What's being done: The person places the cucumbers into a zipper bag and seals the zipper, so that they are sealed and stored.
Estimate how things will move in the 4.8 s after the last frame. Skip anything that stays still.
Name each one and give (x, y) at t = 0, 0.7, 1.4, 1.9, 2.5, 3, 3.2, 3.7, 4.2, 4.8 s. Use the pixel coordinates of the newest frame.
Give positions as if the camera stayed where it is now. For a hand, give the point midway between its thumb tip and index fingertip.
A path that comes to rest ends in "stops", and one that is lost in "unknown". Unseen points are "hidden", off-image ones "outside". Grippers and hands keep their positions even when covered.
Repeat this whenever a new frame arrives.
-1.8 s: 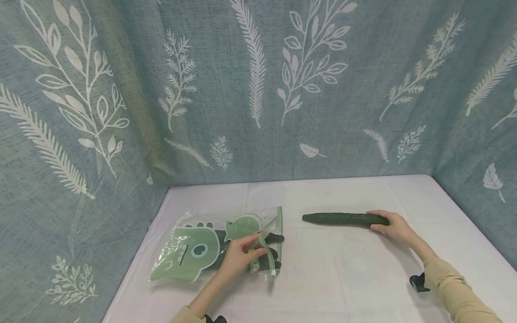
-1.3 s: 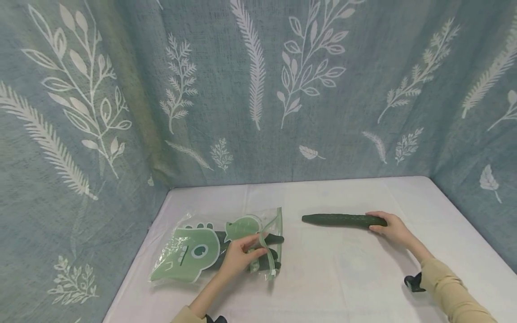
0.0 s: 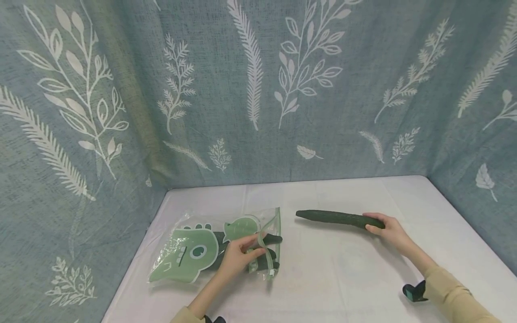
long dark green cucumber: (340, 218) (325, 225) (310, 229) (300, 229) (288, 229) (275, 229) (272, 228) (260, 228) (246, 228) (229, 227)
right hand: (350, 218) (335, 223) (320, 226) (311, 226) (298, 225) (285, 226) (280, 226) (268, 225) (258, 225) (247, 223)

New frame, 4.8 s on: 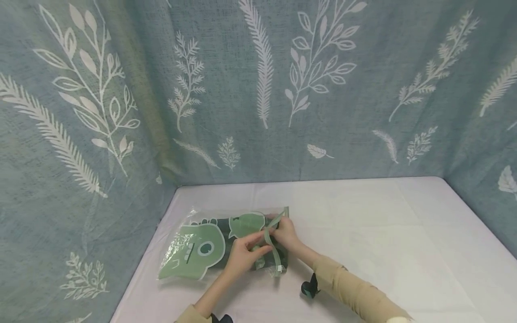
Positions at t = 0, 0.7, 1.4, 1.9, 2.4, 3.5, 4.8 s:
clear zipper bag with green dinosaur print: (225, 244) (227, 245) (227, 246) (229, 248) (229, 252) (230, 240) (300, 208)
left hand: (261, 237) (263, 237) (268, 240) (272, 260) (274, 291) (256, 239) (241, 157)
right hand: (255, 222) (251, 222) (275, 218) (284, 207) (275, 211) (283, 221) (345, 159)

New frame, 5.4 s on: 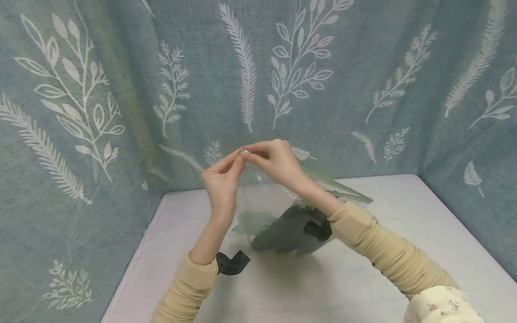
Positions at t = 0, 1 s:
left hand: (235, 151) (225, 144)
right hand: (234, 152) (276, 156)

